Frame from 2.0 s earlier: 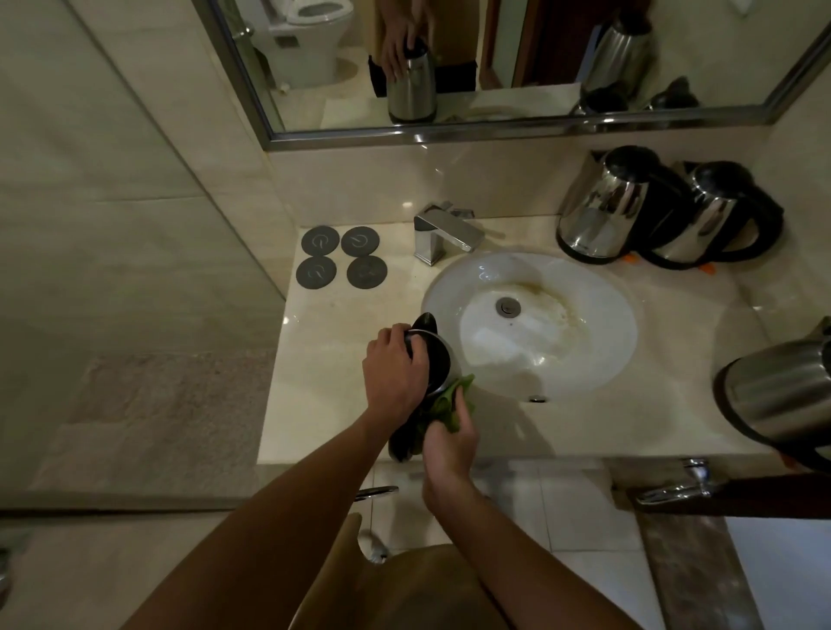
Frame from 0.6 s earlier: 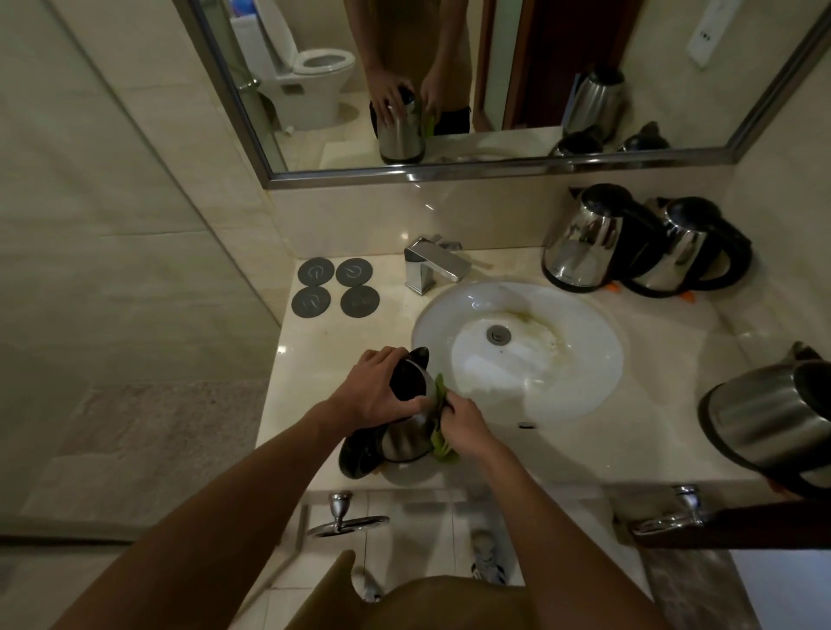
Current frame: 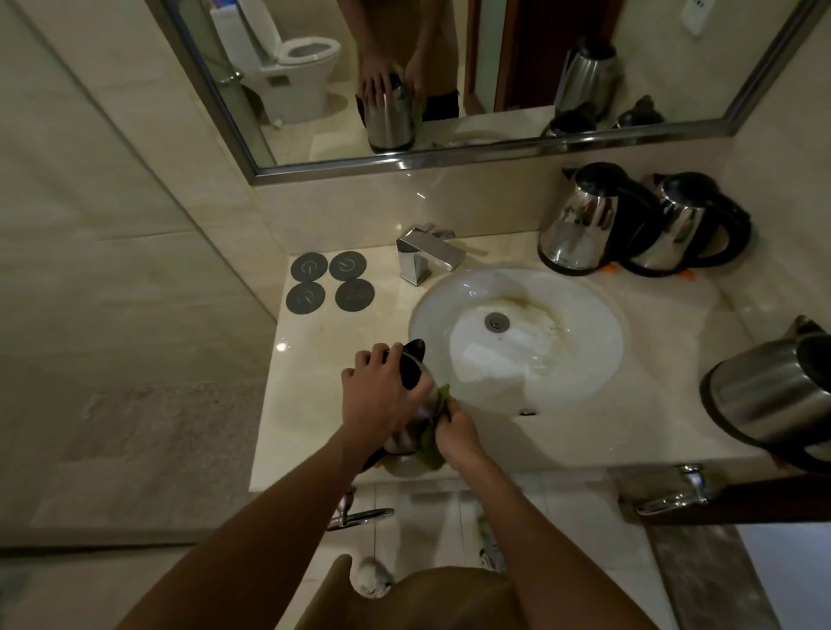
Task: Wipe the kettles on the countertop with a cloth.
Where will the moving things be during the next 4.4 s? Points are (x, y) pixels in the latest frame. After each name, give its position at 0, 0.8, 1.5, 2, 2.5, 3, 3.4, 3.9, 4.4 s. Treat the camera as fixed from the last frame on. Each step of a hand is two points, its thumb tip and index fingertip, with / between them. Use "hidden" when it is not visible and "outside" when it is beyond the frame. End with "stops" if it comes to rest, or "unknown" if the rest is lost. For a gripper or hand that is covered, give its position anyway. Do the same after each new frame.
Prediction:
green cloth: (434, 429) (399, 455) (428, 446) (434, 402) (425, 400) (427, 376) (427, 380) (437, 380) (433, 385)
left hand: (425, 373)/(400, 350) (416, 372)/(398, 348) (417, 372)/(397, 352) (416, 370)/(399, 352) (402, 362)/(399, 357) (400, 359)/(397, 357) (393, 356)/(387, 351) (399, 356)/(393, 354) (403, 358)/(394, 355)
right hand: (438, 414)/(427, 403) (415, 441)/(405, 431) (434, 432)/(441, 414) (432, 398)/(437, 386) (425, 404)/(436, 386) (422, 383)/(430, 369) (427, 386)/(425, 371) (431, 377)/(430, 373) (435, 378)/(429, 368)

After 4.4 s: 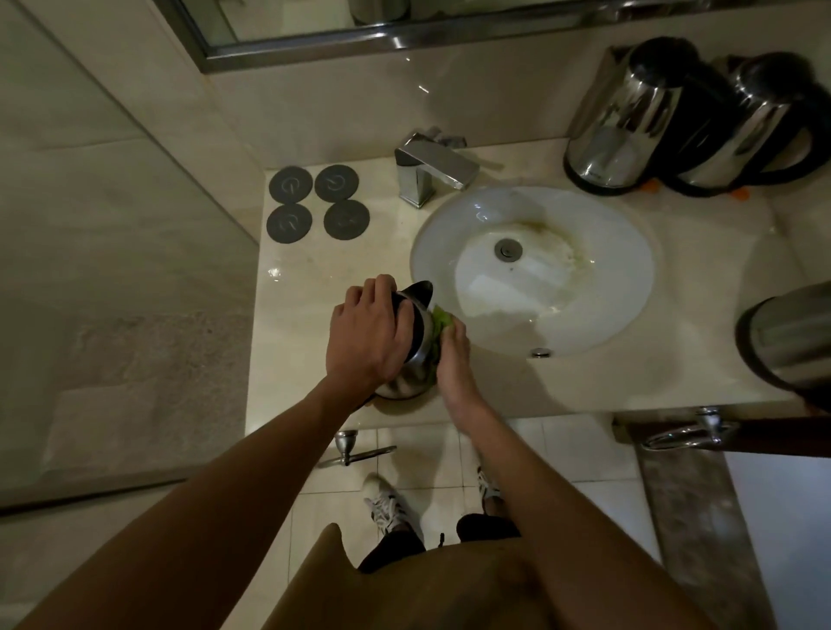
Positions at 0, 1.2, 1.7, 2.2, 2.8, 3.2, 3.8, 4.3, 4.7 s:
stainless steel kettle with black lid and handle: (400, 343) (392, 348) (395, 347) (398, 347) (394, 347) (374, 348) (371, 342) (373, 359) (368, 358)
green cloth: (440, 330) (424, 380) (440, 322) (445, 328) (444, 337) (435, 367) (455, 357) (449, 358) (399, 330)
left hand: (406, 303)/(395, 298) (410, 309)/(392, 301) (409, 307)/(395, 299) (409, 307)/(395, 299) (430, 342)/(402, 294) (389, 360)/(395, 299) (397, 361)/(370, 278) (354, 395)/(400, 312) (361, 277)/(349, 268)
right hand: (443, 323)/(435, 310) (431, 374)/(433, 360) (434, 306)/(420, 320) (447, 321)/(436, 310) (441, 330)/(434, 324) (449, 349)/(440, 338) (471, 341)/(453, 337) (465, 335)/(450, 331) (402, 321)/(394, 298)

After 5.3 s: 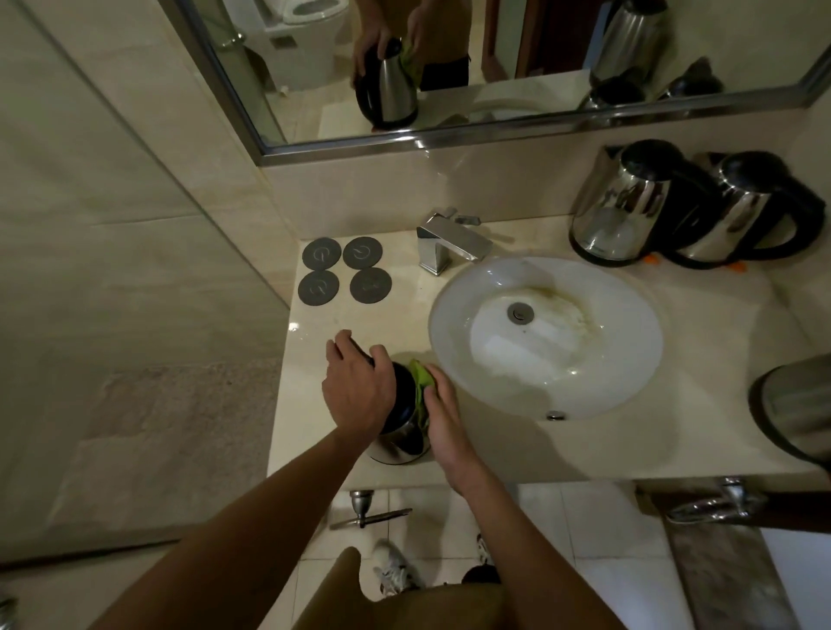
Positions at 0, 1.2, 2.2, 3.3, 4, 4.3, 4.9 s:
stainless steel kettle with black lid and handle: (395, 412) (397, 411) (395, 411) (376, 411) stops
green cloth: (421, 384) (418, 378) (430, 390) (419, 401) (424, 397) (424, 403) (416, 412)
left hand: (372, 346)/(352, 336) (368, 350)/(351, 336) (376, 350)/(359, 333) (383, 352)/(390, 325) stops
right hand: (428, 384)/(422, 362) (428, 365)/(409, 362) (432, 375)/(415, 374) (415, 378)/(411, 376) (406, 372)/(407, 389) (405, 373)/(403, 390) (410, 415)/(410, 395)

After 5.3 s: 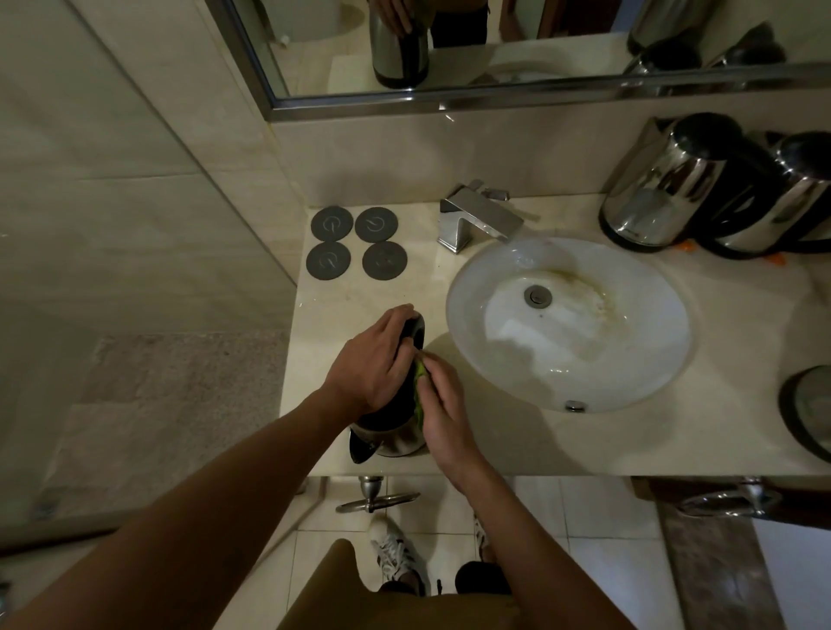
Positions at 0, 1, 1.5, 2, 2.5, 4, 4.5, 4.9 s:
green cloth: (419, 383) (428, 389) (433, 422) (473, 406) (438, 382) (439, 418) (431, 361) (437, 372)
right hand: (423, 373)/(411, 349) (430, 390)/(424, 363) (436, 400)/(428, 385) (489, 360)/(467, 372) (436, 368)/(428, 361) (440, 405)/(438, 393) (416, 352)/(421, 365) (445, 372)/(436, 370)

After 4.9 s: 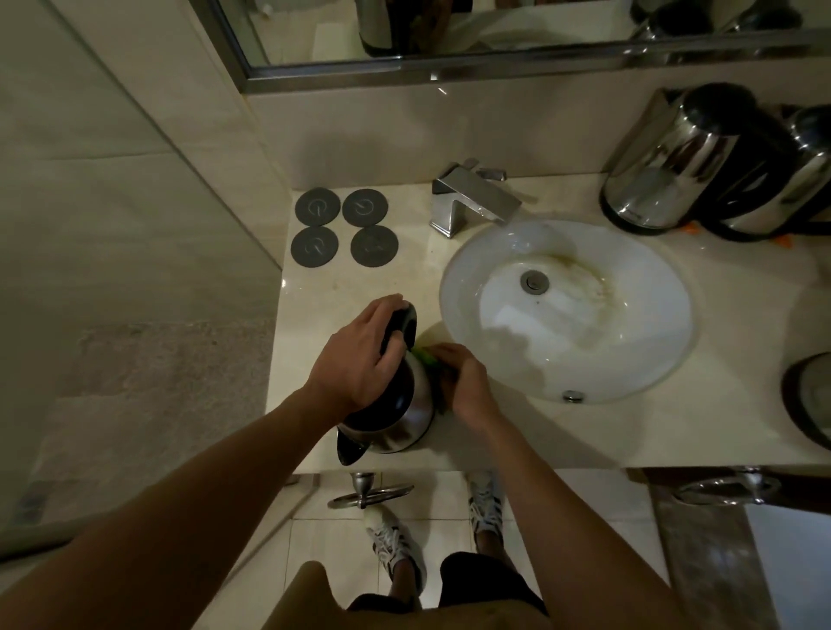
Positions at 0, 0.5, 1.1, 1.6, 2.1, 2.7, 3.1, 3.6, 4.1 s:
stainless steel kettle with black lid and handle: (391, 399) (391, 406) (385, 408) (371, 408) (372, 411) (362, 394) (362, 395) (367, 393) (360, 393)
green cloth: (431, 364) (416, 451) (446, 391) (360, 406) (366, 334) (349, 358) (416, 346) (428, 340) (401, 371)
left hand: (404, 332)/(406, 301) (409, 336)/(411, 302) (360, 321)/(367, 310) (365, 430)/(337, 375) (384, 447)/(325, 374) (334, 429)/(323, 334) (385, 402)/(333, 313) (396, 402)/(351, 315) (380, 415)/(367, 330)
right hand: (439, 364)/(429, 362) (422, 451)/(424, 427) (442, 384)/(448, 354) (340, 425)/(342, 396) (350, 335)/(346, 329) (340, 371)/(337, 359) (403, 320)/(402, 323) (410, 302)/(412, 315) (390, 345)/(387, 335)

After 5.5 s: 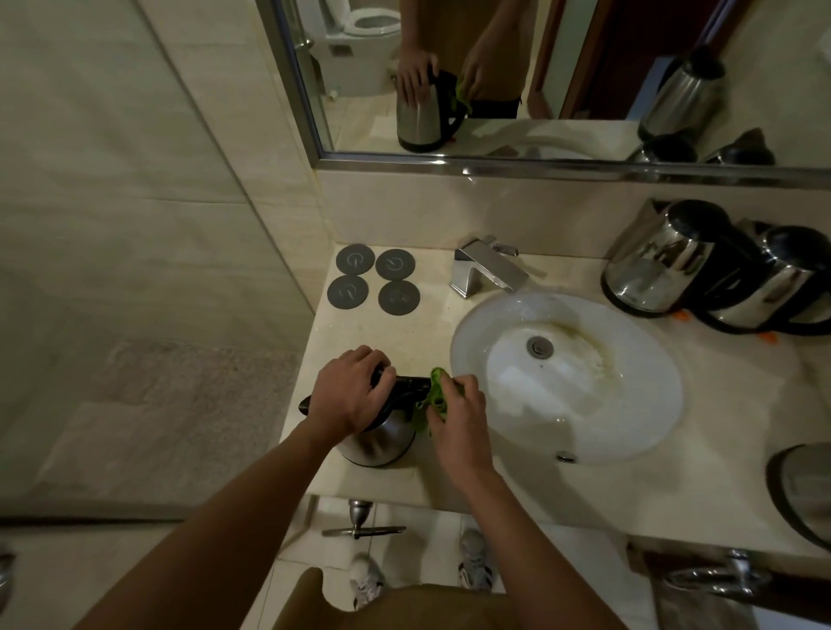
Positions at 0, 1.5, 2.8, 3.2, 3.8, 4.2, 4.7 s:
green cloth: (436, 392) (443, 406) (426, 421) (424, 431) (421, 425) (420, 424) (415, 433)
right hand: (430, 406)/(438, 367) (432, 405)/(441, 391) (424, 417)/(442, 413) (433, 422)/(441, 432) (424, 412)/(439, 428) (423, 417)/(432, 431) (416, 427)/(427, 445)

